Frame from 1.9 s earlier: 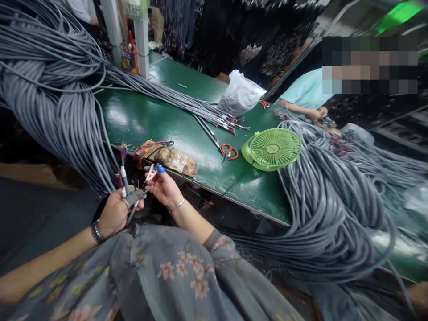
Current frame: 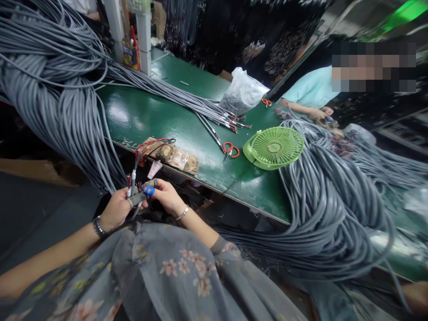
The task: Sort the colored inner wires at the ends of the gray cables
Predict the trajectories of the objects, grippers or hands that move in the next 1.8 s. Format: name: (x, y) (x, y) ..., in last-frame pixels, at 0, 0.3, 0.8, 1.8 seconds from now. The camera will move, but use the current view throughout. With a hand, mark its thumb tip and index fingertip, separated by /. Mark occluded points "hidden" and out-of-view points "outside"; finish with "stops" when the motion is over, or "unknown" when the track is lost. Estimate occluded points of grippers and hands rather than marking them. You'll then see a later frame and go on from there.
left hand: (150, 197)/(144, 202) (149, 194)/(142, 199) (150, 196)/(142, 199) (146, 191)/(139, 194)
right hand: (141, 191)/(145, 189) (141, 189)/(147, 190) (137, 188)/(145, 189) (151, 179)/(155, 184)

